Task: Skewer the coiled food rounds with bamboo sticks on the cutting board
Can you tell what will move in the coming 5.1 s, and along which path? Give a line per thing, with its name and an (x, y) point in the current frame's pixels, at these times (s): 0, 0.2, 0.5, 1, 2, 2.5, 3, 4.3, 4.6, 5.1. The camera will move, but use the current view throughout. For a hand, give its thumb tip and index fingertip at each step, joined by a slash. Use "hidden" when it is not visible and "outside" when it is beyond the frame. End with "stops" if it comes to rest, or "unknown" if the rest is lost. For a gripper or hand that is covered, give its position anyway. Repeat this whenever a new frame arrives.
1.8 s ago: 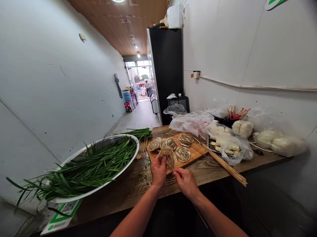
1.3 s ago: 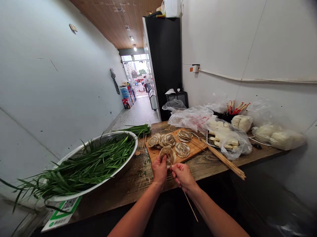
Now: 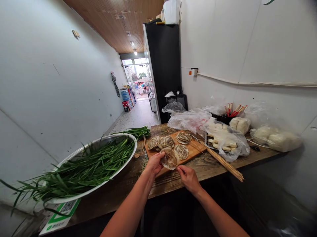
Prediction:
coiled food round: (169, 159) (169, 159) (167, 157) (170, 159) (163, 153) (161, 163) (157, 162) stops
bamboo skewer: (184, 174) (182, 174) (181, 172) (186, 171) (176, 172) (168, 188) (167, 186) (166, 179) stops
left hand: (165, 154)/(166, 152) (166, 154)/(166, 153) (164, 151)/(164, 151) (164, 153)/(165, 152) (163, 152)/(164, 152) (159, 161)/(158, 155) (164, 162)/(156, 155) (159, 161)/(154, 155) (160, 164)/(156, 156) (160, 164)/(155, 156)
right hand: (178, 169)/(178, 176) (177, 167)/(177, 174) (176, 167)/(176, 174) (180, 167)/(178, 173) (170, 164)/(168, 168) (169, 188)/(164, 190) (167, 185)/(162, 189) (168, 179)/(165, 184) stops

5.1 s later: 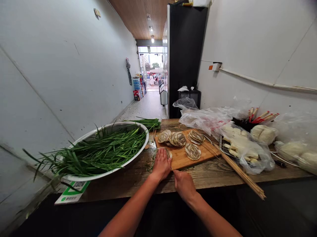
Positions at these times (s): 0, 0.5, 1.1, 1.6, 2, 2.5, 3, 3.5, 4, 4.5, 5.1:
coiled food round: (167, 155) (170, 158) (175, 159) (175, 158) (176, 158) (170, 157) (175, 158) (177, 163) (180, 163) (180, 163) (197, 131)
bamboo skewer: (176, 175) (188, 168) (191, 168) (191, 167) (190, 167) (188, 166) (191, 168) (191, 175) (192, 175) (192, 173) (210, 140)
left hand: (170, 159)/(165, 151) (152, 155)/(157, 148) (174, 161)/(176, 152) (174, 161)/(176, 152) (175, 161)/(176, 152) (179, 168)/(180, 156) (174, 166)/(175, 156) (169, 163)/(173, 152) (179, 168)/(180, 157) (176, 166)/(178, 153) (158, 178)/(156, 163)
right hand: (178, 176)/(174, 179) (193, 173)/(191, 175) (191, 170)/(188, 170) (192, 168)/(188, 170) (189, 167)/(187, 172) (189, 168)/(187, 173) (191, 169)/(189, 171) (193, 177)/(190, 181) (193, 177)/(194, 185) (195, 175)/(193, 180) (211, 141)/(208, 143)

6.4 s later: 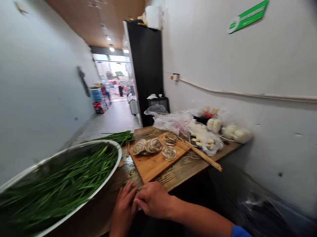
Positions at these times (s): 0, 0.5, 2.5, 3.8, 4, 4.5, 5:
coiled food round: (169, 153) (169, 153) (169, 153) (146, 173) stops
bamboo skewer: hidden hidden (206, 208) (192, 184) (195, 179) (195, 178) (188, 176)
left hand: (139, 197)/(140, 189) (152, 178)/(153, 171) (194, 186)/(199, 195) (153, 180)/(153, 176) (153, 181)/(153, 177) (152, 182)/(151, 169) (152, 182)/(151, 169)
right hand: (142, 196)/(144, 198) (222, 165)/(220, 167) (214, 219)/(205, 203) (186, 182)/(179, 177) (188, 177)/(180, 172) (187, 177)/(180, 174) (182, 177)/(176, 175)

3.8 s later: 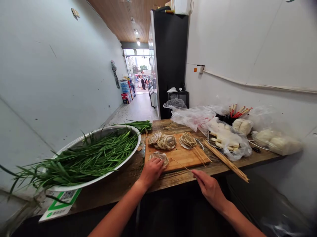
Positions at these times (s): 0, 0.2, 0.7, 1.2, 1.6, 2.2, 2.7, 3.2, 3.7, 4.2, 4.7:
bamboo skewer: (203, 180) (208, 176) (208, 176) (200, 172) (200, 171) (199, 170) (199, 170) (198, 173) (193, 182) (193, 184) (195, 179)
left hand: (164, 167)/(164, 163) (164, 168)/(165, 165) (163, 169)/(163, 157) (163, 169)/(163, 157) (164, 165)/(166, 156) (164, 165)/(167, 156) (164, 165)/(168, 156) (164, 164)/(167, 156) (162, 168)/(166, 160) (162, 168)/(166, 160) (161, 169)/(167, 163)
right hand: (198, 178)/(191, 171) (200, 173)/(192, 167) (199, 173)/(191, 168) (194, 171)/(187, 168) (194, 171)/(187, 168) (194, 171)/(186, 167) (192, 170)/(187, 169) (193, 173)/(186, 170) (190, 181)/(183, 177) (190, 183)/(183, 178) (189, 176)/(182, 173)

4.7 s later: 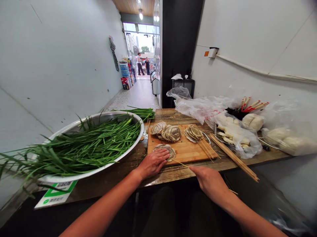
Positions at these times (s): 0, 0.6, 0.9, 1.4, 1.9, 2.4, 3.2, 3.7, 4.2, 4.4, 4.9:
bamboo skewer: (204, 176) (200, 174) (194, 175) (190, 176) (189, 177) (188, 176) (191, 174) (190, 175) (187, 172) (189, 171) (190, 175)
left hand: (166, 163)/(172, 156) (166, 162)/(172, 156) (166, 162)/(171, 155) (166, 163)/(171, 155) (165, 162)/(170, 154) (165, 161)/(170, 155) (165, 161)/(169, 155) (161, 157)/(167, 150) (161, 157)/(167, 151) stops
right hand: (198, 172)/(188, 168) (187, 169)/(179, 162) (182, 166)/(175, 161) (180, 166)/(173, 163) (178, 166)/(172, 162) (178, 165)/(171, 162) (176, 163)/(172, 162) (178, 165)/(174, 161) (174, 166)/(171, 159) (175, 164)/(172, 160) (177, 166)/(175, 163)

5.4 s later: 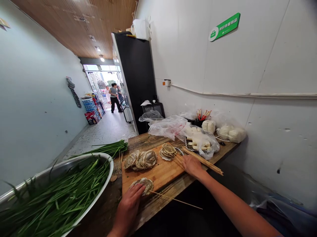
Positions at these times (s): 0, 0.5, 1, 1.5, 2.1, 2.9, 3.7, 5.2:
coiled food round: (168, 149) (171, 139) (169, 139) (167, 140) (165, 152) (165, 152) (165, 152) (159, 144)
bamboo skewer: (180, 158) (186, 152) (184, 153) (184, 153) (178, 160) (178, 160) (178, 160) (174, 154)
right hand: (183, 162)/(183, 160) (187, 152)/(185, 155) (186, 153)/(184, 155) (186, 153)/(183, 153) (170, 197)/(166, 191) (164, 197)/(158, 200) (172, 178)/(171, 179) (176, 154)/(176, 157)

